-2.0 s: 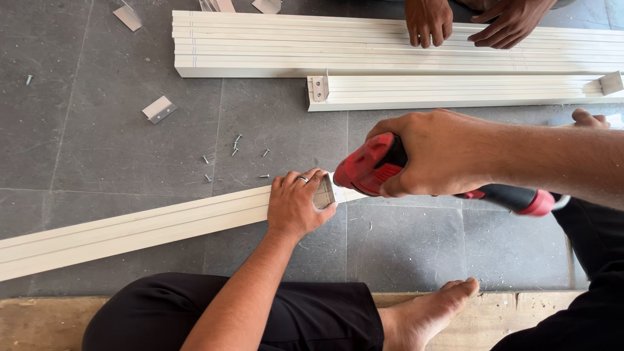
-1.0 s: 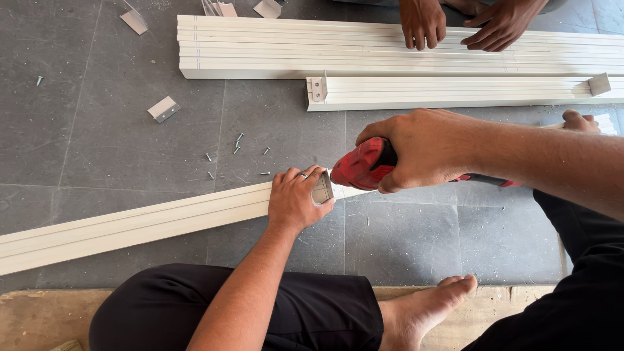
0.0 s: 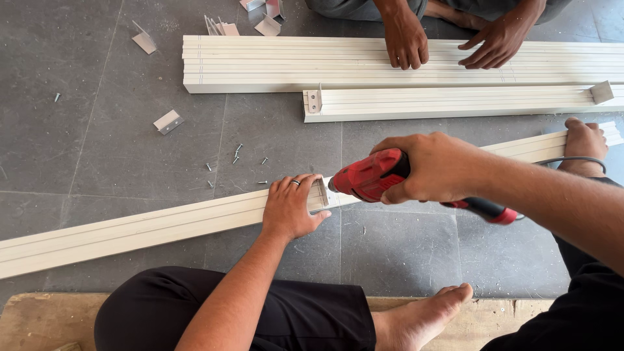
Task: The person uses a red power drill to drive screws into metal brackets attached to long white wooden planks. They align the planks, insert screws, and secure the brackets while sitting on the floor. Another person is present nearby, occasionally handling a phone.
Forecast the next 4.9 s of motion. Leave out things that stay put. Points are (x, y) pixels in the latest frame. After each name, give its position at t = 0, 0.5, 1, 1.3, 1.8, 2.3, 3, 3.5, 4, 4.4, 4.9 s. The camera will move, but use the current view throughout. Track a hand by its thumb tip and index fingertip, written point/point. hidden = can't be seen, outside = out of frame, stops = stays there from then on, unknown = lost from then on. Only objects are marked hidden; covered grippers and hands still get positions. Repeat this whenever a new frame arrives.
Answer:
red power drill: (395, 178) (413, 207) (409, 211) (409, 208) (406, 206) (419, 183) (408, 172) (409, 172) (406, 176) (430, 167) (423, 165)
small silver screw: hidden hidden hidden hidden hidden hidden hidden hidden (229, 156) (297, 156) (306, 153)
left hand: (328, 218)/(316, 177) (325, 216)/(314, 179) (328, 218)/(315, 179) (329, 217)/(315, 179) (329, 217)/(316, 180) (324, 222)/(312, 173) (219, 172)/(208, 160) (233, 167)/(228, 169) (232, 152)/(225, 153) (297, 156)/(300, 149) (299, 156)/(303, 151)
right hand: (379, 205)/(374, 156) (397, 227)/(396, 193) (391, 234)/(395, 189) (396, 229)/(398, 193) (394, 224)/(393, 193) (409, 205)/(415, 172) (402, 195)/(404, 166) (404, 197)/(404, 165) (405, 200)/(401, 163) (423, 181)/(422, 153) (427, 189)/(421, 147)

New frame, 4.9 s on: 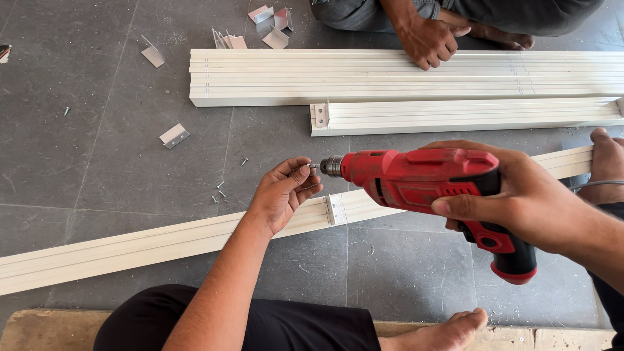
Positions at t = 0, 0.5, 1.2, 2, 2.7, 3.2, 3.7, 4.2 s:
red power drill: (434, 183) (444, 194) (419, 214) (387, 205) (378, 209) (357, 199) (350, 195) (354, 184)
small silver screw: (313, 166) (324, 185) (337, 214) hidden hidden hidden hidden hidden
left hand: (306, 168)/(310, 163) (328, 193)/(333, 183) (327, 238)/(340, 213) (340, 229)/(326, 190) (338, 227)/(326, 190) (337, 223)/(326, 185) (334, 216)/(323, 180) (305, 194)/(311, 160)
right hand: (438, 209)/(432, 163) (433, 220)/(436, 170) (407, 241)/(414, 191) (388, 239)/(377, 187) (388, 240)/(372, 189) (380, 225)/(364, 183) (362, 214)/(363, 179) (362, 217)/(364, 176)

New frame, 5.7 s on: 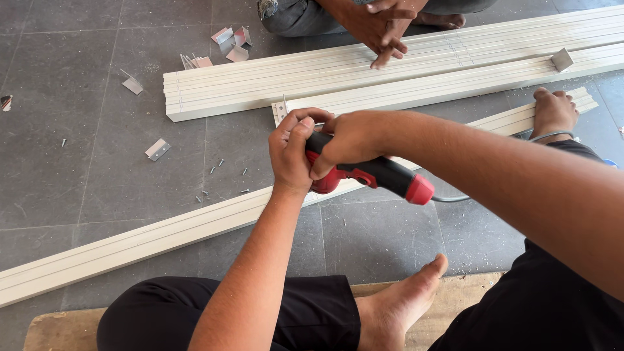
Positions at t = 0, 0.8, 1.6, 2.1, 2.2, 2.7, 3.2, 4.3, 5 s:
red power drill: (341, 166) (331, 152) (332, 148) (330, 148) (328, 150) (326, 155) (379, 153) hidden hidden
long white grooved plank: (237, 209) (237, 209) (237, 209) (237, 209) (237, 209) (237, 209) (237, 209) (138, 260) (90, 274)
metal angle bracket: (305, 187) (305, 187) (305, 187) (305, 187) (305, 187) (305, 187) (305, 187) (306, 206) (205, 224)
left hand: (308, 123)/(327, 119) (301, 124)/(316, 129) (283, 122)/(298, 129) (291, 123)/(306, 126) (291, 126)/(306, 129) (283, 135)/(295, 140) (289, 183)/(275, 162) (300, 221)/(292, 184) (195, 245)/(180, 214)
right hand: (324, 180)/(333, 156) (326, 182)/(335, 166) (318, 173)/(326, 158) (323, 176)/(336, 162) (322, 177)/(330, 160) (320, 184)/(323, 168) (382, 167)/(373, 158) (396, 185)/(372, 138) (343, 183)/(322, 145)

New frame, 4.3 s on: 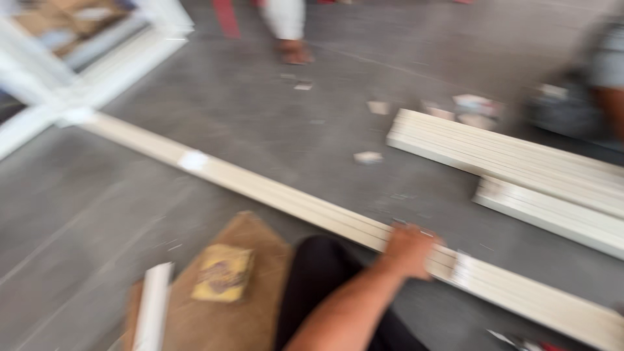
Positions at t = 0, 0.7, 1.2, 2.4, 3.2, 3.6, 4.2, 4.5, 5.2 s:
long white grooved plank: (317, 212) (285, 200) (348, 239) (343, 244) (334, 241) (336, 242) (336, 238) (342, 239) (347, 244)
metal angle bracket: (460, 268) (366, 220) (263, 217) (219, 203) (216, 204) (213, 205) hidden hidden hidden
metal angle bracket: (368, 157) (368, 157) (368, 157) (368, 157) (477, 203) (462, 228) (503, 243) (561, 278) (547, 294)
left hand: (431, 279)/(445, 243) (341, 230)/(348, 202) (255, 229)/(269, 197) (357, 170)/(347, 151) (420, 209)/(423, 211) (426, 239)/(421, 226) (454, 282)/(450, 242) (447, 286)/(446, 247) (441, 294)/(438, 254)
right hand: (565, 332)/(567, 262) (495, 281)/(497, 231) (370, 267)/(376, 230) (429, 270)/(448, 240) (461, 212)/(469, 213) (462, 231)/(465, 226) (507, 247)/(505, 238) (560, 285)/(557, 275) (523, 302)/(554, 278)

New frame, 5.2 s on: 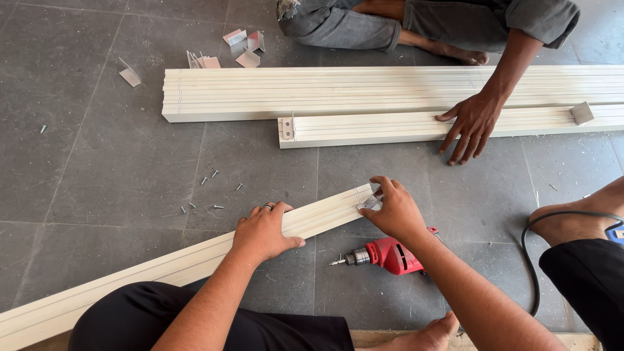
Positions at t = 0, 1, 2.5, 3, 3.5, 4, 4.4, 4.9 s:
red power drill: (402, 255) (402, 255) hidden (429, 261) (465, 323) (436, 272) (444, 249) (492, 223)
long white grooved plank: (190, 263) (185, 266) (170, 259) (164, 264) (170, 261) (217, 250) stops
small silver screw: hidden hidden hidden hidden hidden (200, 183) (220, 173) (306, 174)
left hand: (305, 248)/(288, 211) (305, 249)/(288, 212) (305, 221)/(288, 195) (301, 234)/(286, 200) (302, 232)/(287, 199) (206, 187)/(194, 178) (229, 170)/(224, 169) (299, 174)/(308, 173)
right hand: (362, 212)/(373, 180) (372, 214)/(361, 187) (392, 185)/(395, 170) (415, 220)/(439, 214) (396, 272)/(417, 222) (447, 268)/(404, 233) (447, 269)/(415, 227) (467, 229)/(452, 181)

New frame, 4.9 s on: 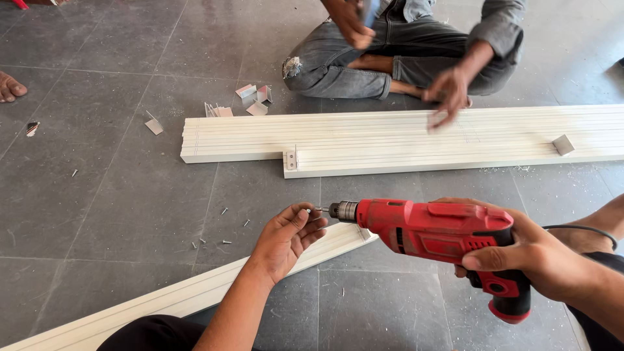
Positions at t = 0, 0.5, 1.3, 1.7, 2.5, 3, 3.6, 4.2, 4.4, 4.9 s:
red power drill: (441, 234) (443, 247) (453, 220) (448, 215) (458, 215) (487, 218) (443, 217) (407, 207) (404, 205) (402, 209)
long white grooved plank: (185, 295) (185, 295) (207, 288) (216, 287) (217, 286) (219, 283) (228, 282) (228, 282) (228, 284) (232, 279)
small silver screw: (310, 210) (312, 221) (343, 185) (338, 182) (351, 184) (378, 214) hidden hidden hidden hidden
left hand: (304, 210)/(313, 209) (308, 221)/(314, 216) (367, 253)/(346, 218) (364, 252)/(347, 219) (362, 251)/(347, 221) stops
right hand: (466, 260)/(449, 215) (466, 260)/(441, 237) (464, 229)/(451, 221) (459, 222)/(443, 213) (466, 222)/(454, 217) (492, 237)/(492, 209) (436, 234)/(428, 209) (401, 222)/(407, 200) (398, 223)/(399, 198) (404, 226)/(398, 199)

